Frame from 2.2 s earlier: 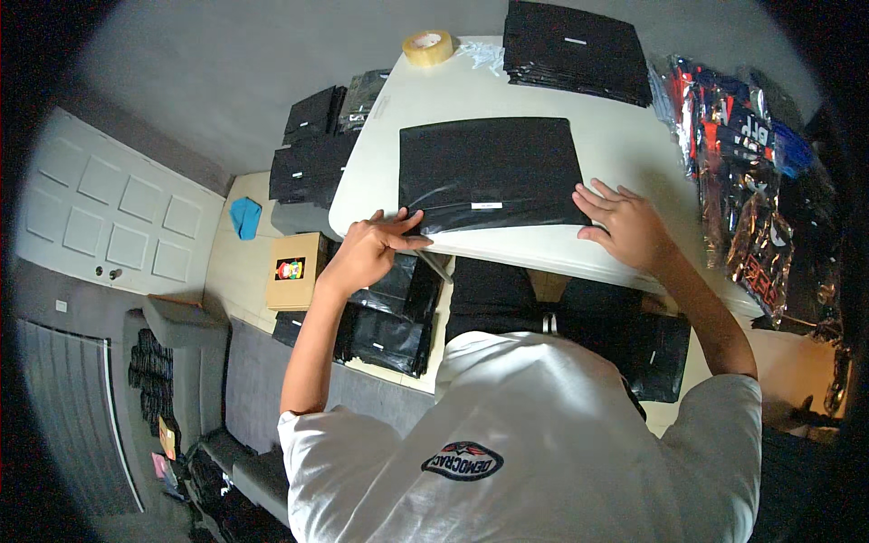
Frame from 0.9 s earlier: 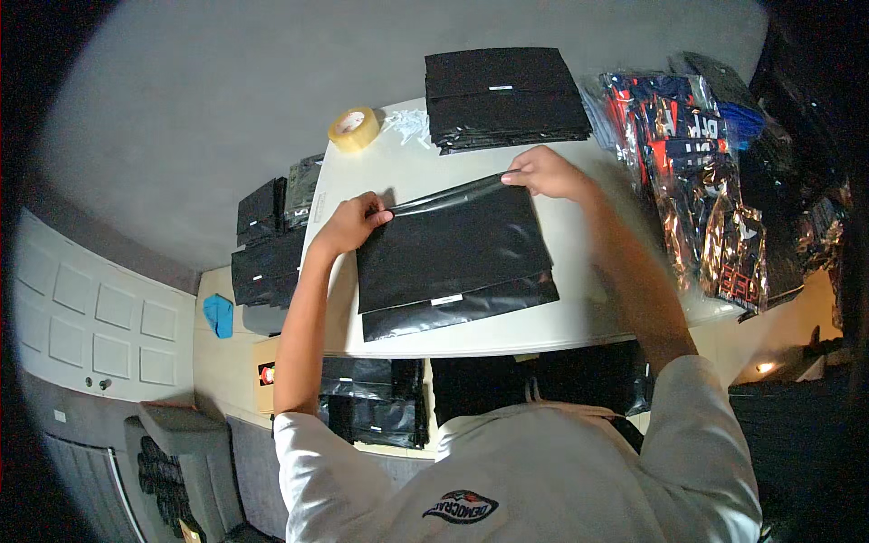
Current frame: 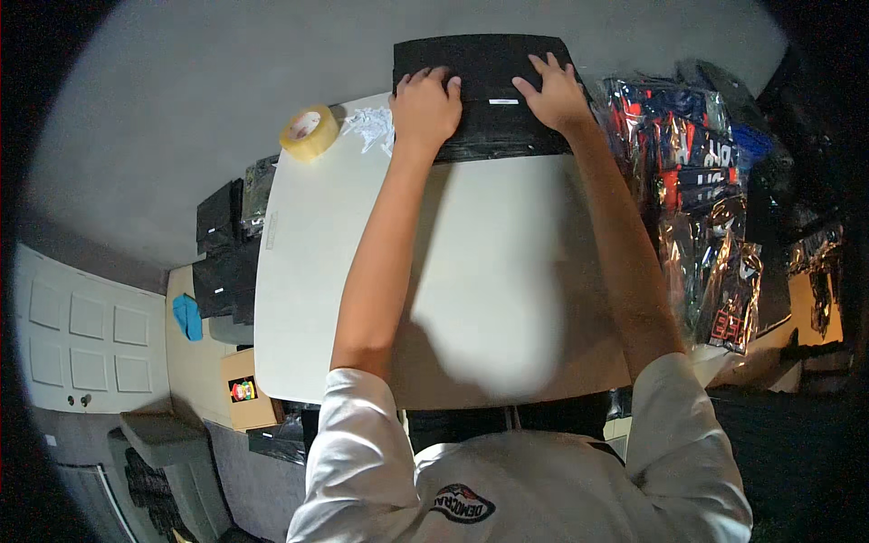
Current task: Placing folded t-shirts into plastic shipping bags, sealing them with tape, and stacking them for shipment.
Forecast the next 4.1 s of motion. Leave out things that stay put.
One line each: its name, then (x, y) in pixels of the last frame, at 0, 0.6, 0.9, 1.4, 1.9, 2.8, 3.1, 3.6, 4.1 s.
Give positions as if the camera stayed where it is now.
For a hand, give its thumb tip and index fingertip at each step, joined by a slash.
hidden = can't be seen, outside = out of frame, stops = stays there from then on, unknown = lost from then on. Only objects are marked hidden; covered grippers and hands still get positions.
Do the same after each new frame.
sealed black package with white label: (486, 84) (490, 85) (489, 86) (488, 88) (488, 88) (525, 85) stops
bagged black BFP t-shirt: (735, 295) (735, 295) (735, 295) (735, 295) (735, 295) (735, 295) (735, 295) (718, 295) (718, 285)
left hand: (454, 77)/(444, 67) (449, 110)/(447, 93) (432, 103)/(435, 95) (434, 119)/(436, 104) (419, 112)/(436, 95) (451, 89)/(456, 68) (539, 140)/(535, 135) (651, 290)/(630, 275) (654, 264)/(639, 266)
right hand: (519, 76)/(539, 52) (540, 100)/(558, 75) (546, 115)/(558, 80) (546, 127)/(557, 83) (520, 93)/(555, 64) (512, 63)/(531, 67) (667, 197)/(671, 206) (736, 286)/(741, 271) (720, 252)/(734, 233)

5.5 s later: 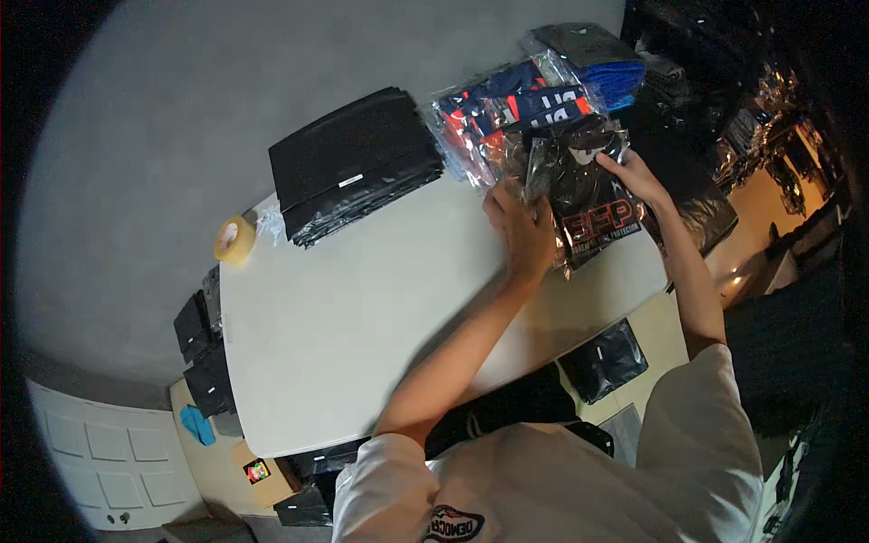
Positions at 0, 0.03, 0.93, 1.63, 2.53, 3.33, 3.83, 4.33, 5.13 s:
bagged black BFP t-shirt: (593, 194) (594, 193) (507, 63) (487, 29) stops
bunch of clear-bagged t-shirts: (527, 143) (527, 141) (507, 106) (491, 87) (482, 84) (485, 79) (491, 90) stops
left hand: (546, 203)/(500, 175) (546, 202)/(501, 174) (464, 85)/(434, 85) (422, 46)/(430, 57) (422, 99)/(403, 87) (457, 115)/(456, 124) (500, 134)/(497, 150) (496, 125)/(496, 139) (479, 107)/(486, 114)
right hand: (597, 157)/(595, 154) (596, 156)/(595, 154) (527, 59)/(552, 75) (490, 91)/(519, 97) (478, 107)/(505, 122) (511, 110)/(530, 101) (525, 145)/(538, 149) (528, 144)/(527, 139) (512, 136)/(517, 132)

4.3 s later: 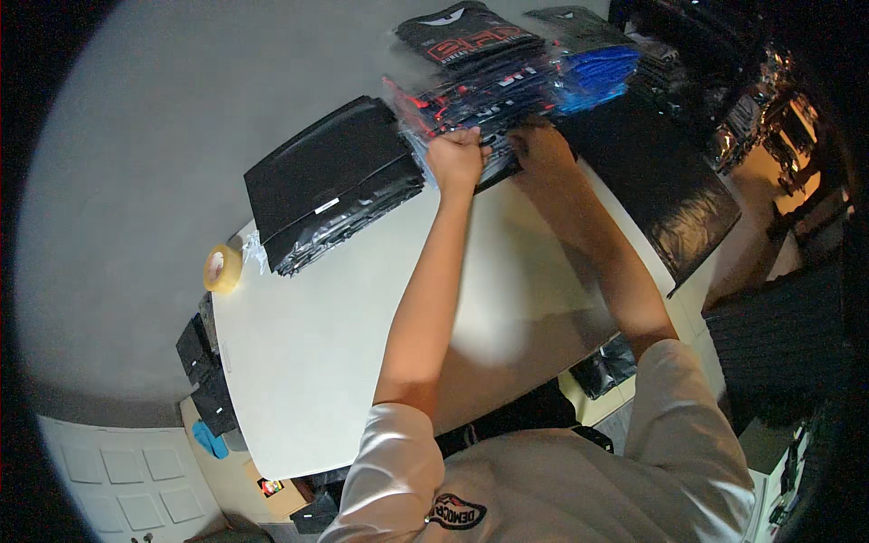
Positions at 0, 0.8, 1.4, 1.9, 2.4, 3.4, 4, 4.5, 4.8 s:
bagged black BFP t-shirt: (462, 35) (462, 35) (462, 35) (462, 35) (416, 39) (430, 37) (433, 39) (446, 37) (448, 37)
black scissors: (505, 171) (505, 171) (505, 171) (505, 171) (505, 171) (505, 171) (494, 196) (518, 186) (541, 186)
left hand: (479, 128)/(481, 143) (460, 110)/(468, 116) (458, 108)/(467, 112) (471, 105)/(476, 111) (490, 117)/(463, 116) (474, 196)/(477, 189) (468, 199)/(470, 196) (502, 217)/(499, 204) (489, 219)/(495, 207)
right hand: (515, 146)/(515, 140) (499, 137)/(504, 132) (504, 136)/(509, 135) (500, 111)/(500, 124) (494, 120)/(506, 118) (521, 181)/(530, 167) (523, 186)/(531, 161) (558, 163)/(572, 147) (558, 170)/(568, 151)

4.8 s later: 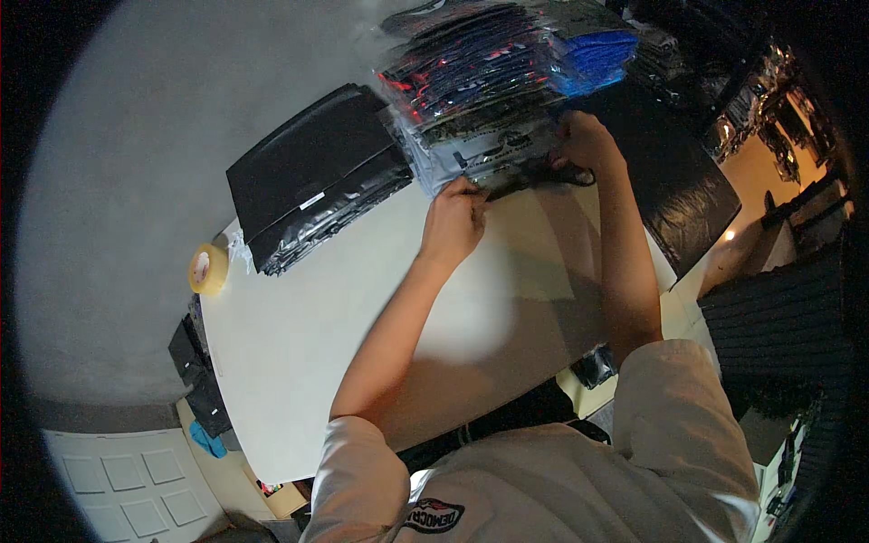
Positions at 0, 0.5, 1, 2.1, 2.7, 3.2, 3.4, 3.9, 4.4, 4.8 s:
bagged black BFP t-shirt: (437, 16) (441, 10) (432, 12) (509, 272) stops
left hand: (483, 210)/(488, 196) (486, 208)/(485, 194) (487, 199)/(486, 185) (434, 319)/(452, 289) unknown
right hand: (554, 157)/(565, 137) (559, 145)/(564, 130) (480, 13)/(467, 4) (697, 288)/(705, 279) (668, 296)/(689, 280) (677, 293)/(682, 287) (681, 295)/(685, 293) (691, 288)/(696, 277) (693, 294)/(700, 281) (720, 275)/(722, 275)

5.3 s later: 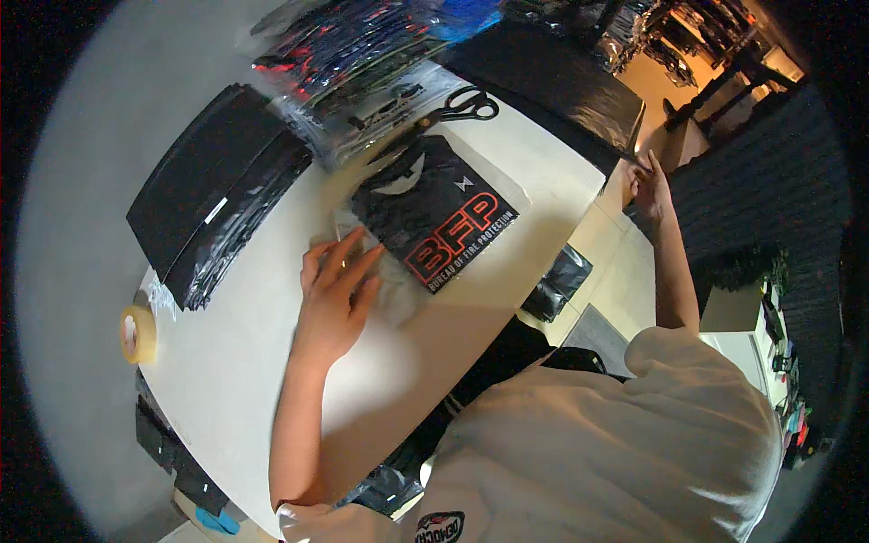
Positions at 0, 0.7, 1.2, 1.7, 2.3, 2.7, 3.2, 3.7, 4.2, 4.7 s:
bagged black BFP t-shirt: (434, 212) (434, 212) (434, 212) (434, 212) (434, 212) (434, 212) (434, 212) (415, 209) (432, 214) (425, 203)
black plastic shipping bag: (550, 84) (506, 71) (344, 265) (289, 350) (286, 341) (282, 341) (280, 377) (277, 379) (278, 400) (281, 415)
left hand: (371, 283)/(373, 254) (333, 254)/(338, 231) (280, 329)/(288, 330) (218, 406)/(206, 391) (201, 401)/(188, 386) (207, 409)/(190, 394) (188, 429)/(167, 411) (323, 383)/(289, 358) (337, 471)/(339, 449) (358, 393)/(343, 367)
right hand: (647, 156)/(636, 156) (388, 29)/outside (309, 416)/(244, 410) (368, 300)/(335, 255) (379, 263)/(357, 210) (383, 240)/(353, 220) (388, 275)/(366, 236) (416, 224)/(401, 200) (400, 196)/(377, 161) (391, 188)/(364, 160)

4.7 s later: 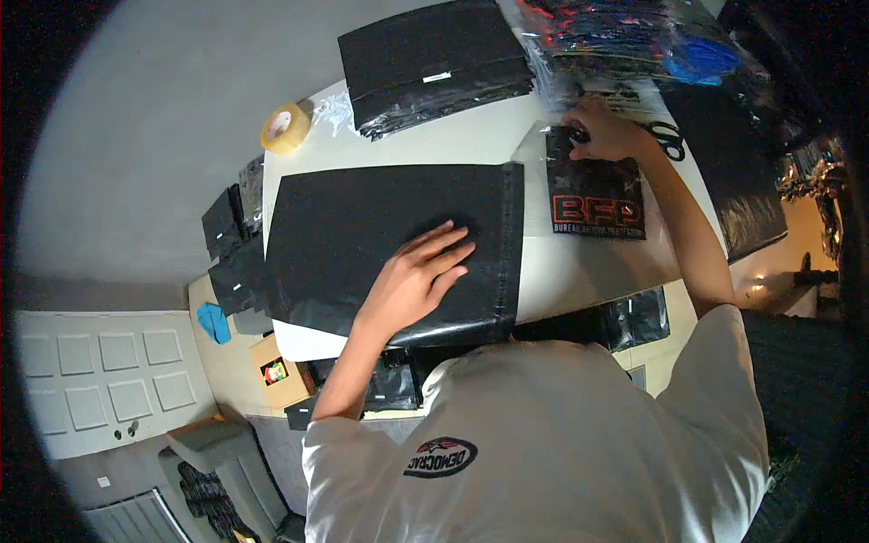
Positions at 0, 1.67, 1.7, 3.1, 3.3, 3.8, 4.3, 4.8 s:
bagged black BFP t-shirt: (595, 181) (546, 238) (545, 237) (526, 234) (518, 235) stops
left hand: (463, 275)/(466, 249) (476, 228)/(503, 207) (478, 228)/(503, 207) (488, 214)/(493, 211) (484, 213)/(488, 210) (491, 233)/(494, 223) (516, 337)/(534, 319) (518, 334)/(526, 320)
right hand: (574, 154)/(565, 120) (587, 194)/(594, 179) (586, 193)/(592, 178) (538, 242)/(531, 193) (531, 238)/(523, 193) (553, 271)/(514, 189) (550, 269)/(509, 182) (547, 274)/(499, 208)

